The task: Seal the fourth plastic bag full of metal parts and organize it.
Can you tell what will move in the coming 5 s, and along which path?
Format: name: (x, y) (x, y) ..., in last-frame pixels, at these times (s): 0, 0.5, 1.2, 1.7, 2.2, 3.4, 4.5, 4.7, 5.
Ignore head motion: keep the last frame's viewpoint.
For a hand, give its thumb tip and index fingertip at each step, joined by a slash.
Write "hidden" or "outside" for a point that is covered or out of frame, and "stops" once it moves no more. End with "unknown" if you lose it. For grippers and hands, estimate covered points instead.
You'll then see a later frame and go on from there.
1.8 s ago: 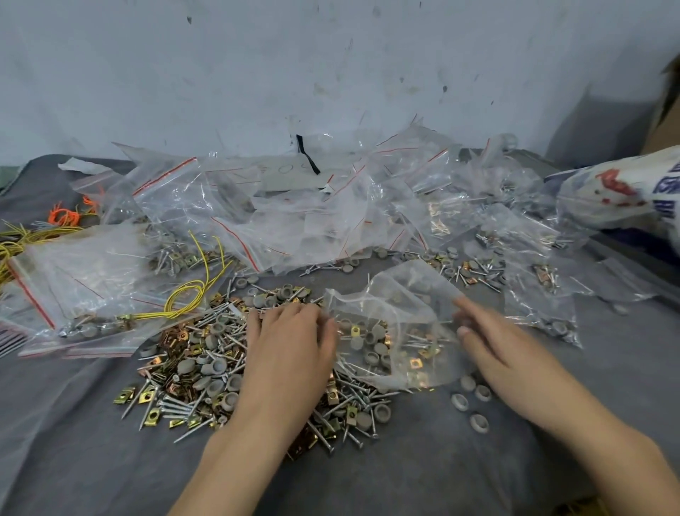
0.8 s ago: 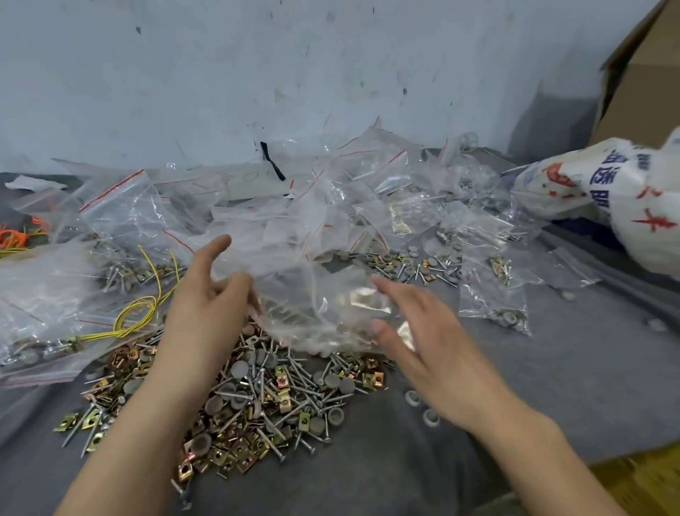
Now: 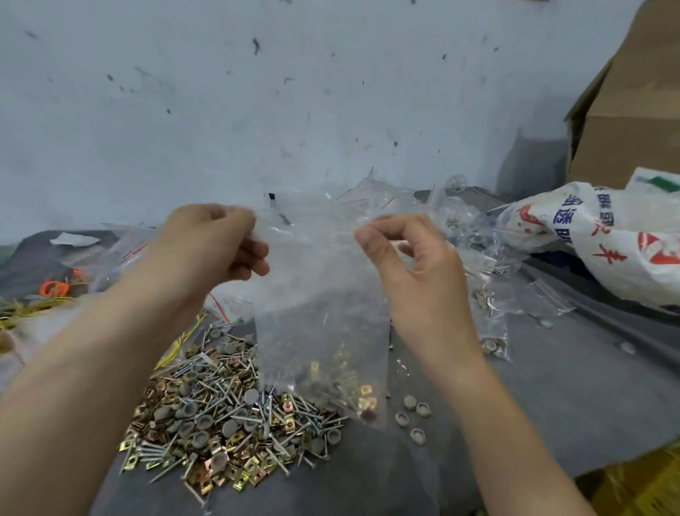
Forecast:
large clear zip bag: (321, 314) (316, 254) (384, 305) (383, 312) (381, 311) (391, 284) (352, 227) (344, 225) (294, 331)
left hand: (249, 208)/(259, 214) (254, 160)/(263, 174) (312, 329)/(321, 321) (335, 366)/(357, 352) (350, 382)/(364, 359) (347, 388)/(363, 369) (325, 162)/(323, 167) (312, 185)/(306, 194) (247, 318)/(251, 315)
right hand: (359, 226)/(361, 229) (394, 169)/(390, 188) (440, 237)/(433, 247) (436, 243)/(430, 250) (430, 237)/(424, 242) (451, 218)/(446, 221) (432, 175)/(421, 181) (412, 215)/(408, 224) (337, 353)/(342, 349)

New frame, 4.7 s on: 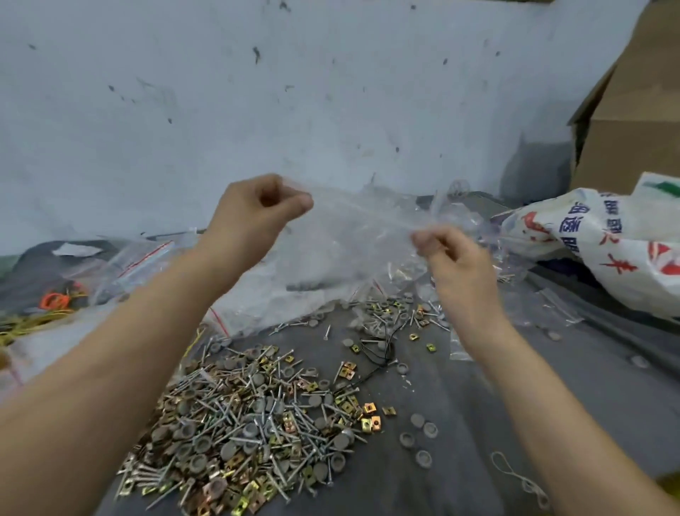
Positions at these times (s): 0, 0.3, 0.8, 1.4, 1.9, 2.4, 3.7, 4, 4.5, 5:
large clear zip bag: (345, 239) (294, 350) (256, 405) (238, 416) (271, 403) (286, 419) (296, 427) (296, 428) (298, 427) (305, 424)
left hand: (311, 199)/(306, 208) (246, 336)/(250, 333) (166, 394)/(183, 422) (145, 380)/(155, 408) (177, 358)/(187, 381) (206, 354)/(217, 377) (210, 359)/(213, 381) (208, 357)/(212, 382) (211, 354)/(218, 372) (214, 364)/(217, 389)
right hand: (415, 229)/(411, 238) (338, 373)/(344, 369) outside/(243, 495) (294, 356)/(314, 335) (338, 347)/(345, 354) (262, 329)/(255, 313) (231, 346)/(238, 354) (229, 347)/(235, 356) (217, 351)/(221, 355) (217, 351)/(221, 355)

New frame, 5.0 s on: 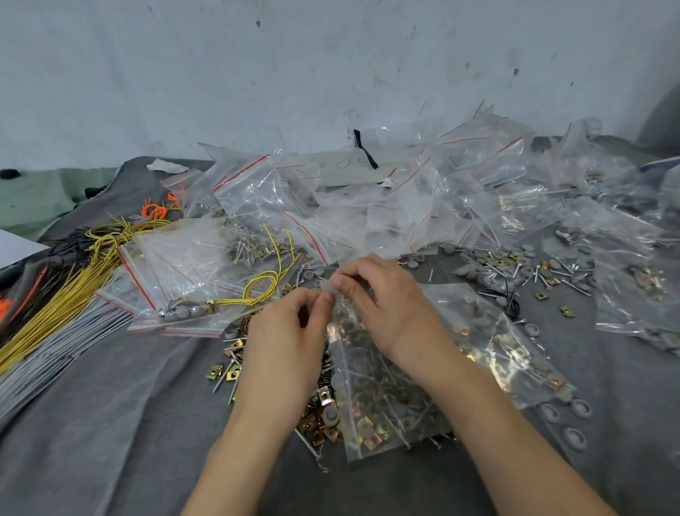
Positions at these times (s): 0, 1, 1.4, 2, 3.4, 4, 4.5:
left hand: (329, 291)/(332, 318) (343, 299)/(351, 323) (343, 295)/(362, 315) (348, 313)/(378, 304) (347, 292)/(349, 317) (345, 284)/(348, 306) (355, 292)/(359, 311)
right hand: (331, 277)/(331, 282) (340, 266)/(337, 272) (347, 263)/(342, 269) (359, 255)/(348, 264) (345, 267)/(337, 271) (343, 270)/(335, 276) (353, 259)/(348, 265)

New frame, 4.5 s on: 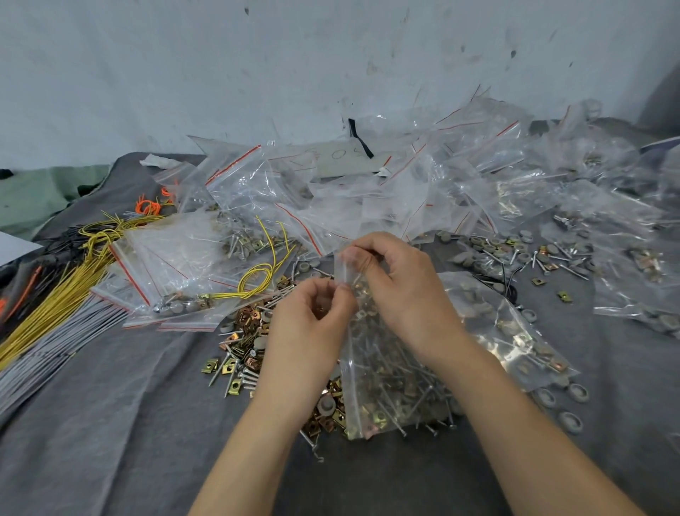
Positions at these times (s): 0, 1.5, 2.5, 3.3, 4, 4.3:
large clear zip bag: (433, 351) (443, 337) (439, 321) (438, 305) (434, 300) (432, 301)
left hand: (348, 282)/(353, 301) (367, 299)/(370, 317) (381, 312)/(378, 334) (376, 311)/(375, 329) (373, 309)/(370, 327) (366, 309)/(362, 328)
right hand: (346, 249)/(341, 255) (374, 224)/(366, 228) (403, 210)/(391, 217) (435, 200)/(422, 205) (452, 195)/(439, 201) (456, 194)/(442, 202)

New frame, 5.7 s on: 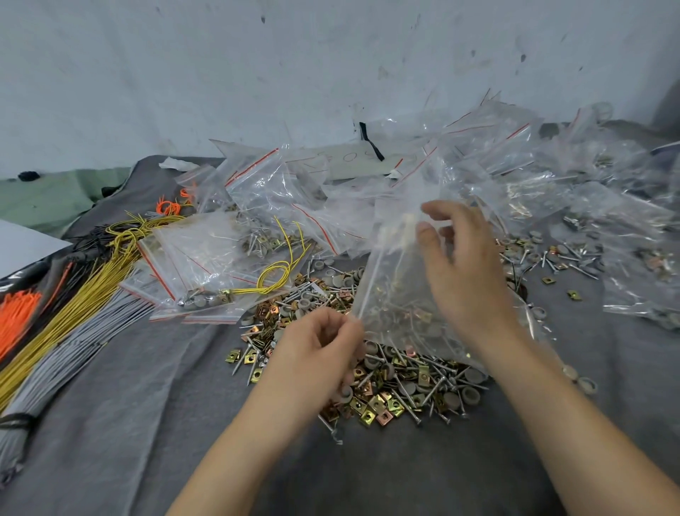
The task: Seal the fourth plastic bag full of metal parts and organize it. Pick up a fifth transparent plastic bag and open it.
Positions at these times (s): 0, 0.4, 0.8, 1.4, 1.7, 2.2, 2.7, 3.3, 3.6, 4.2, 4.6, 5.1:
large clear zip bag: (425, 298) (445, 307) (463, 315) (452, 319) (452, 320) (448, 319) (449, 324) (470, 315) (457, 326) (261, 145) (187, 259) (192, 263)
left hand: (359, 322)/(358, 343) (371, 328)/(370, 362) (375, 334)/(380, 362) (372, 336)/(370, 359) (362, 326)/(362, 349) (359, 306)/(367, 337) (340, 266)/(342, 289) (320, 258)/(326, 276) (386, 305)/(398, 335) (196, 114)/(211, 118) (109, 257)/(57, 253) (339, 227)/(337, 219)
right hand: (424, 222)/(422, 207) (371, 358)/(378, 325) (395, 364)/(390, 343) (376, 351)/(377, 348) (368, 350)/(372, 349) (368, 347)/(370, 346) (379, 358)/(383, 373) (426, 332)/(437, 330) (360, 380)/(377, 388) (437, 267)/(429, 250) (356, 319)/(362, 283) (370, 300)/(364, 283)

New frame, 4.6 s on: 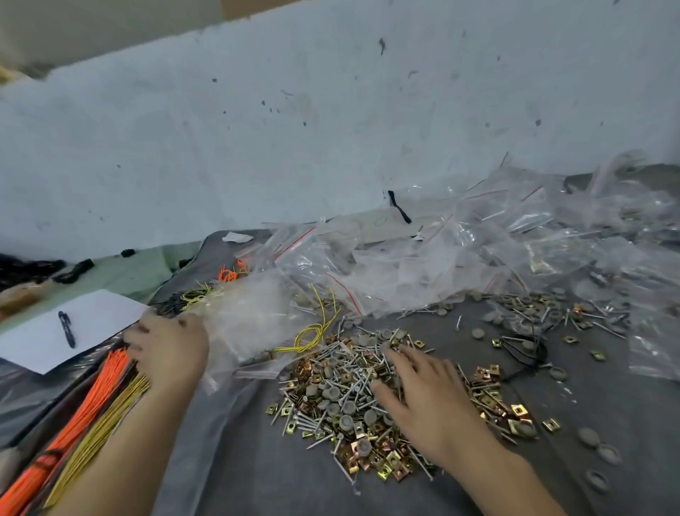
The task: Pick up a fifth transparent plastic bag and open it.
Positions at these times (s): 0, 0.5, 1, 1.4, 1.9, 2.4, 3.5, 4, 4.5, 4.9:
small clear zip bag with red stripe: hidden (399, 281) (399, 281) (420, 245) (423, 304) (421, 313) (390, 289) (392, 306) (423, 322) (432, 319)
left hand: (184, 324)/(150, 321) (362, 292)/(361, 284) (372, 289)/(365, 276) (385, 253)/(392, 240) (381, 324)/(382, 311) (379, 319)/(384, 345) (378, 326)/(390, 323) (376, 307)/(389, 338) (402, 334)/(410, 333) (417, 335)/(420, 329)
right hand: (373, 377)/(381, 343) (388, 359)/(384, 343) (416, 335)/(412, 315) (469, 282)/(456, 282) (470, 302)/(465, 290) (468, 302)/(462, 293) (400, 316)/(403, 333) (387, 342)/(396, 349) (470, 290)/(453, 303) (479, 290)/(463, 298)

